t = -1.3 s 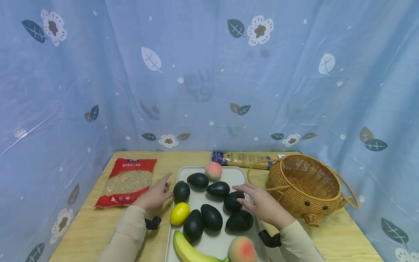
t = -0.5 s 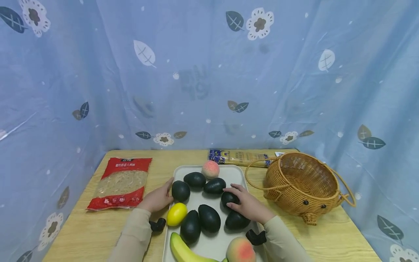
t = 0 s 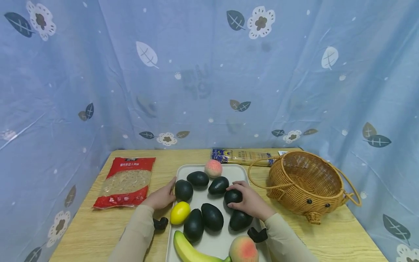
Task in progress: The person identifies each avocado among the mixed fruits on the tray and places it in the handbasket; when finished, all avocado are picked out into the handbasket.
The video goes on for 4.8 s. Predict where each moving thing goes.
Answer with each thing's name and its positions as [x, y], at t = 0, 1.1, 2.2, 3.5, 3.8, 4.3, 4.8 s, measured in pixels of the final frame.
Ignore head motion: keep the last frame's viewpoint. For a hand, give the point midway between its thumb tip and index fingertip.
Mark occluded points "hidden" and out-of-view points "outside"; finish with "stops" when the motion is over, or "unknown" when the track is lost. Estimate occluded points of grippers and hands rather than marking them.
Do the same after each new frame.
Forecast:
dark avocado: [233, 198] [283, 165] [301, 177] [313, 188] stops
dark avocado: [240, 220] [240, 220] [240, 220] [237, 214] [239, 210] [246, 198] [290, 165]
right hand: [228, 199] [279, 164] [300, 180] [232, 211] [232, 213] [238, 203] [282, 167]

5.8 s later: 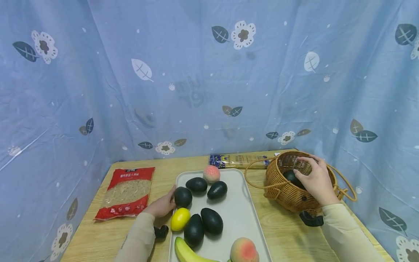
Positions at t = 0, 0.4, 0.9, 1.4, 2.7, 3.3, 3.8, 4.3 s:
dark avocado: [211, 221] [211, 221] [211, 221] [212, 221] [219, 208] [249, 173] [285, 162] [298, 166]
right hand: [299, 166] [282, 167] [230, 190] [213, 225] [215, 217] [245, 178] [279, 162] [295, 165]

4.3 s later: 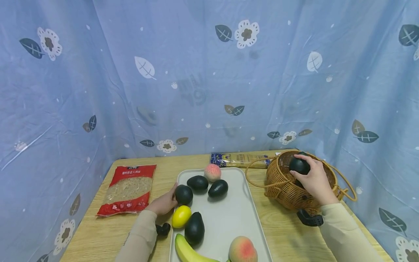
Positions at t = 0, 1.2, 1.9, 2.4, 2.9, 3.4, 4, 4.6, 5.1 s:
dark avocado: [299, 166] [293, 175] [293, 175] [293, 175] [293, 175] [293, 175] [293, 175] hidden hidden
dark avocado: [218, 188] [218, 188] [218, 189] [217, 194] [219, 195] [234, 182] [267, 170] [294, 170] [290, 172]
right hand: [296, 165] [240, 165] [215, 183] [213, 195] [215, 197] [230, 183] [263, 168] [292, 168] [294, 168]

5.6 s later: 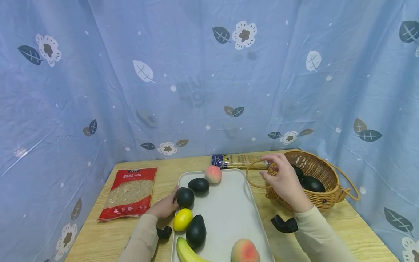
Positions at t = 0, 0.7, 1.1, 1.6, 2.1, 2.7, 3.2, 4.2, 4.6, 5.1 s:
dark avocado: [196, 232] [196, 232] [196, 232] [199, 231] [202, 231] [212, 207] [239, 178] [294, 168] [295, 173] hidden
right hand: [261, 168] [204, 206] [193, 231] [195, 237] [196, 239] [206, 214] [234, 183] [291, 166] [296, 166] [270, 162]

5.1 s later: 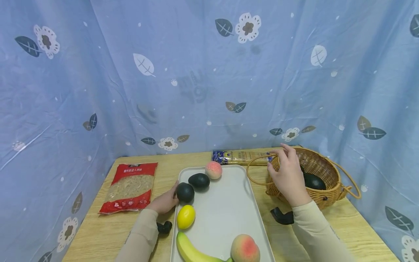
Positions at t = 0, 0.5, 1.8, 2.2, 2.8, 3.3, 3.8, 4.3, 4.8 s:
dark avocado: [185, 192] [185, 192] [183, 194] [184, 193] [197, 182] [229, 166] [273, 153] [296, 161] [293, 169]
right hand: [272, 159] [223, 168] [180, 198] [180, 198] [192, 187] [223, 168] [269, 155] [295, 160] [303, 160]

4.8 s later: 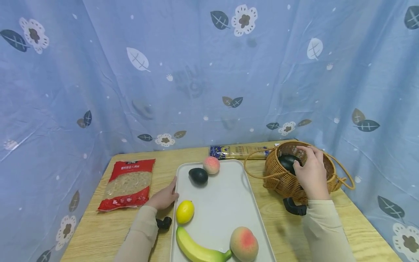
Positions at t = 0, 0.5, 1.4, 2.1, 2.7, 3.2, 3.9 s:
dark avocado: [198, 175] [198, 175] [197, 175] [195, 176] [195, 177] [207, 168] [256, 150]
right hand: [300, 154] [268, 151] [196, 169] [192, 183] [192, 185] [202, 174] [250, 151]

